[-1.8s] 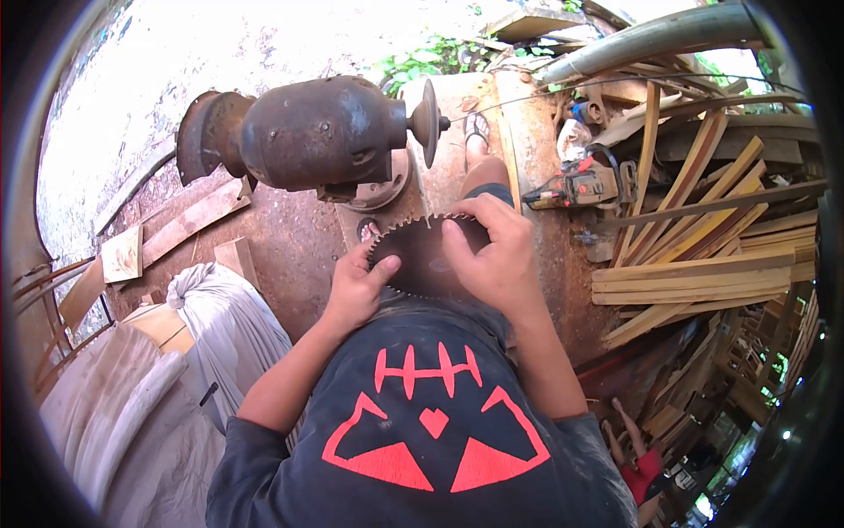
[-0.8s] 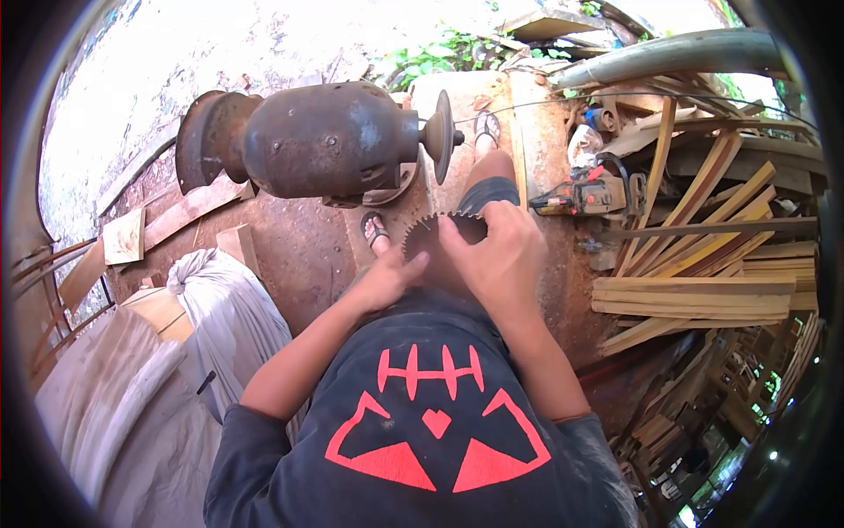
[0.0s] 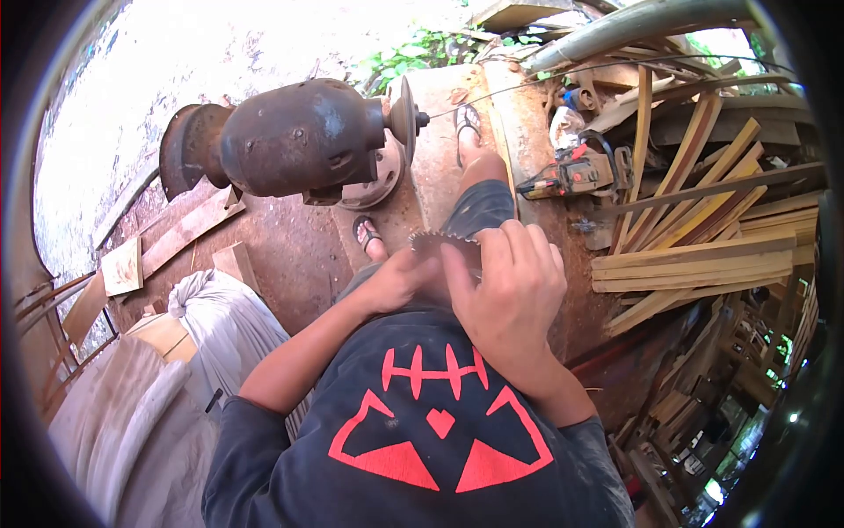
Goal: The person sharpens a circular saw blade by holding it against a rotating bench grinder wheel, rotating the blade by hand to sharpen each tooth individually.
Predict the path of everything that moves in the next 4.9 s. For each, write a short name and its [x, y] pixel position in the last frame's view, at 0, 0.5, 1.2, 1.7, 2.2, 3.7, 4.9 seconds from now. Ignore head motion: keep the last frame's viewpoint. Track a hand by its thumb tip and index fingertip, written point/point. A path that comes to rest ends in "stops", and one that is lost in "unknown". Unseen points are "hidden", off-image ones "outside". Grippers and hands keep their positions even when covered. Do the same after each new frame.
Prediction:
circular saw blade: [446, 261] [449, 291] [463, 286] [459, 266] [433, 240] [438, 217] [437, 217]
left hand: [438, 259]/[450, 260] [438, 279]/[449, 265] [434, 271]/[446, 253] [423, 251]/[431, 233] [402, 224]/[394, 227] [399, 205]/[396, 208] [400, 206]/[397, 209]
right hand: [454, 252]/[480, 247] [463, 296]/[489, 294] [495, 299]/[484, 275] [498, 253]/[492, 232] [447, 193]/[455, 185] [441, 167]/[453, 157] [442, 167]/[454, 158]

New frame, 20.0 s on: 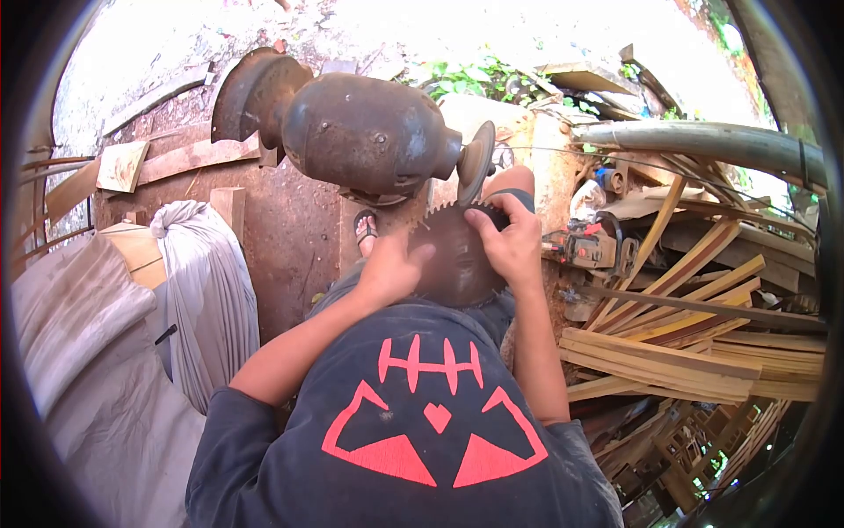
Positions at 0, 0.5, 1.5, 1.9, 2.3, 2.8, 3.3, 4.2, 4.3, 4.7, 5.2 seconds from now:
left hand: [429, 249]/[420, 236] [432, 253]/[424, 246] [434, 241]/[421, 230] [432, 241]/[422, 233] [429, 242]/[421, 231] [429, 240]/[421, 232] [428, 240]/[418, 233] [429, 243]/[418, 237] [428, 246]/[418, 240] [427, 254]/[423, 255] [427, 237]/[422, 232]

